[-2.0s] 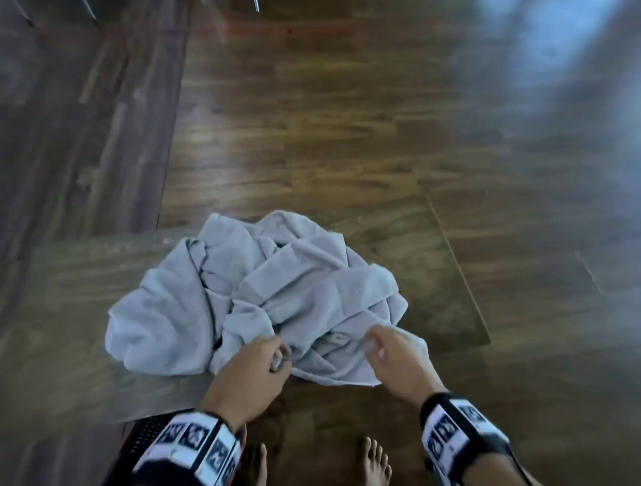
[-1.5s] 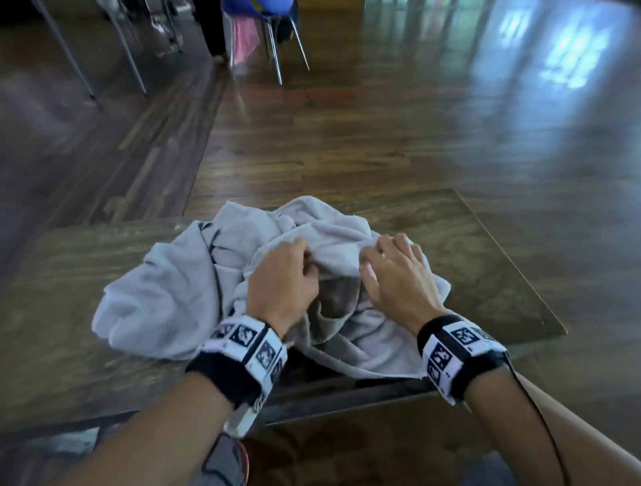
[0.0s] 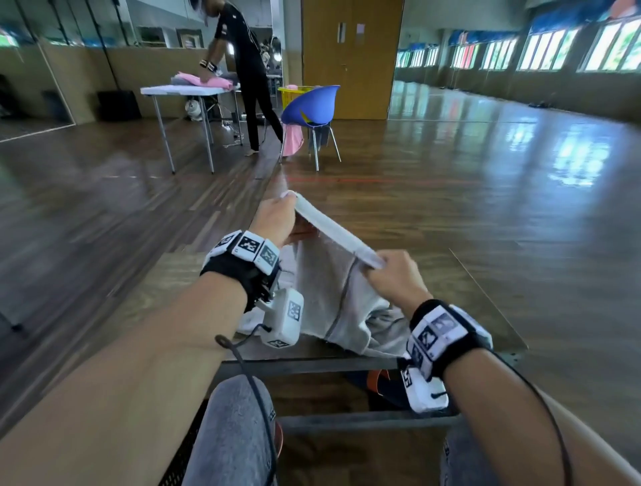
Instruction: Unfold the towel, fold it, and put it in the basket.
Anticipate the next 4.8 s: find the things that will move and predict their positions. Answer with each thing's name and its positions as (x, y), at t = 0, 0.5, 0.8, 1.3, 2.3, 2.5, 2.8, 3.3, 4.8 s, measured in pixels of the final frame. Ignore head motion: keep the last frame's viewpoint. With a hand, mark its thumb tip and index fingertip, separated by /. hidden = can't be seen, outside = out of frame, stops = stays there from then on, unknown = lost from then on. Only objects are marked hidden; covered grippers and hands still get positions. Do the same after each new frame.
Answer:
small grey towel with checkered stripe: (335, 281) (367, 307) (361, 297) (369, 318) (367, 333) (368, 267) (376, 186) (374, 212) (390, 302)
left hand: (295, 201)/(308, 209) (366, 262)/(365, 260) (335, 234)/(339, 248) (356, 276)/(361, 268) (360, 308)/(345, 316) (362, 235)/(356, 245) (340, 173)/(336, 181) (339, 188)/(344, 183) (332, 269)/(315, 269)
right hand: (366, 269)/(366, 278) (362, 249)/(363, 222) (368, 256)/(376, 257) (366, 259)/(360, 259) (375, 318)/(386, 324) (381, 245)/(393, 256) (419, 177)/(409, 176) (419, 191)/(411, 192) (448, 278)/(451, 286)

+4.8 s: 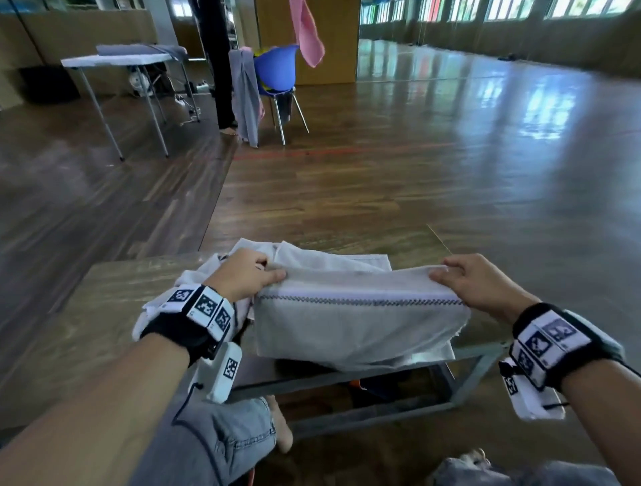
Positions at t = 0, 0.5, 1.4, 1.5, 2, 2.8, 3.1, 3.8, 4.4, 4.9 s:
small grey towel with checkered stripe: (359, 313) (345, 306) (352, 306) (359, 308) (376, 303) (375, 305) (378, 307) (374, 308) (376, 312) (375, 314)
left hand: (286, 274)/(263, 279) (298, 246)/(287, 248) (348, 266)/(356, 252) (365, 273)/(374, 265) (386, 265)/(372, 266) (380, 256)/(377, 263) (404, 258)/(397, 265) (397, 256)/(391, 264) (387, 265)/(390, 263) (394, 265)/(385, 263)
right hand: (428, 271)/(431, 281) (384, 252)/(386, 253) (376, 287)/(373, 283) (379, 279)/(375, 276) (397, 269)/(394, 264) (394, 288)/(394, 279) (402, 271)/(400, 266) (394, 263)/(397, 262) stops

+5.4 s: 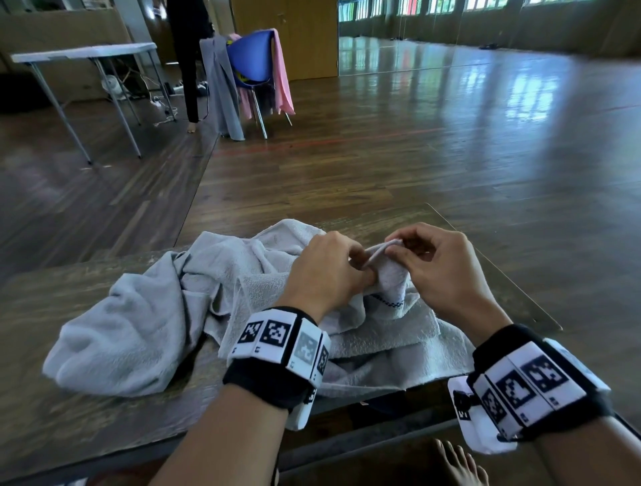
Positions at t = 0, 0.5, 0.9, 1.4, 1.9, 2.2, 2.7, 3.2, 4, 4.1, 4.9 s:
small grey towel with checkered stripe: (366, 316) (347, 303) (343, 303) (331, 300) (328, 303) (330, 301) (320, 281) (316, 174) (335, 299) (337, 301) (326, 229)
left hand: (377, 267)/(370, 269) (301, 266)/(299, 274) (296, 272)/(288, 270) (264, 269)/(253, 265) (245, 261)/(232, 256) (235, 263)/(237, 249) (213, 205)/(213, 212) (155, 117)/(163, 120) (255, 262)/(247, 274) (259, 268)/(248, 282) (235, 213)/(234, 203)
right hand: (389, 249)/(386, 244) (416, 238)/(416, 232) (417, 233)/(421, 236) (429, 228)/(433, 228) (434, 239)/(438, 240) (441, 233)/(443, 234) (421, 217)/(428, 217) (472, 121)/(472, 127) (402, 263)/(407, 268) (398, 274)/(401, 277) (419, 205)/(424, 198)

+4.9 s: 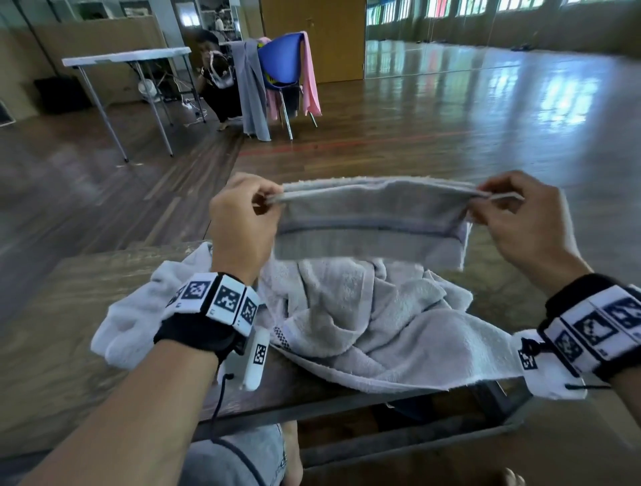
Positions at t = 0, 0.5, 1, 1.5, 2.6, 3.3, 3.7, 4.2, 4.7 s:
small grey towel with checkered stripe: (371, 220) (372, 277) (375, 276) (384, 278) (370, 278) (363, 277) (366, 276) (440, 278) (426, 275)
left hand: (281, 201)/(280, 192) (288, 284)/(277, 286) (289, 285)/(274, 295) (341, 266)/(339, 255) (344, 282)/(333, 258) (302, 281)/(281, 295) (304, 280)/(286, 288) (444, 261)/(434, 257) (441, 304)/(433, 279)
right hand: (469, 199)/(475, 191) (474, 301)/(476, 305) (474, 286)/(486, 304) (432, 274)/(435, 267) (381, 297)/(408, 260) (358, 311)/(372, 269) (377, 295)/(384, 271) (449, 248)/(427, 270) (461, 282)/(465, 265)

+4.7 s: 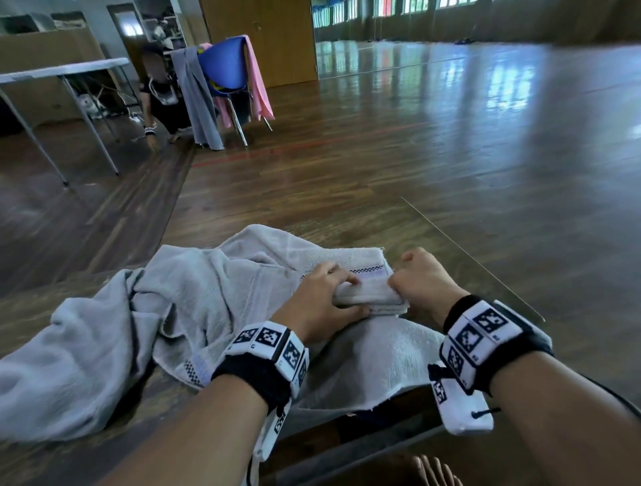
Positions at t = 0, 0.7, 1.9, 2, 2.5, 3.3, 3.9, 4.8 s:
small grey towel with checkered stripe: (356, 279) (359, 279) (342, 280) (342, 279) (343, 256) (341, 327) (345, 331) (348, 319)
left hand: (368, 309)/(361, 282) (381, 281)/(380, 280) (322, 265)/(294, 264) (319, 267)/(303, 282) (326, 237)/(321, 241) (368, 345)/(357, 315) (371, 303)/(354, 314) (356, 318)/(344, 287)
right hand: (393, 282)/(398, 262) (398, 285)/(406, 291) (360, 279)/(366, 255) (360, 278)/(367, 256) (359, 224)/(373, 240) (387, 300)/(379, 310) (374, 325)/(370, 312) (386, 306)/(384, 290)

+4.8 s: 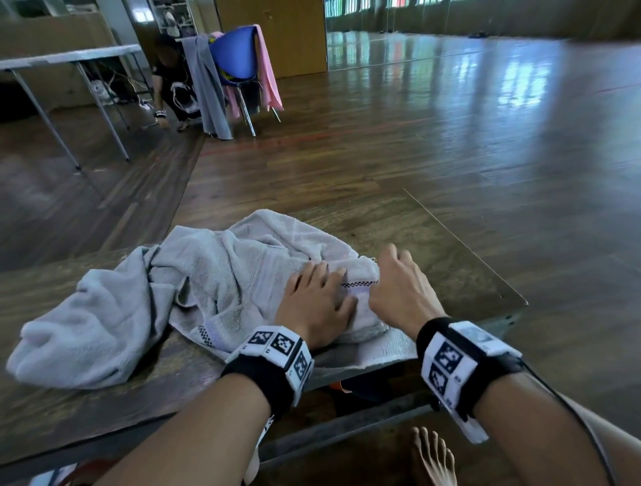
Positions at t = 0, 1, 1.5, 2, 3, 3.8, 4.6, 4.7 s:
small grey towel with checkered stripe: (346, 296) (328, 295) (331, 294) (322, 247) outside outside outside outside
left hand: (353, 294)/(343, 267) (312, 281)/(289, 253) (316, 267)/(303, 276) (312, 228)/(302, 225) outside outside outside outside
right hand: (381, 284)/(380, 270) (335, 291)/(355, 264) (339, 283)/(362, 259) (343, 211)/(357, 235) outside outside outside outside

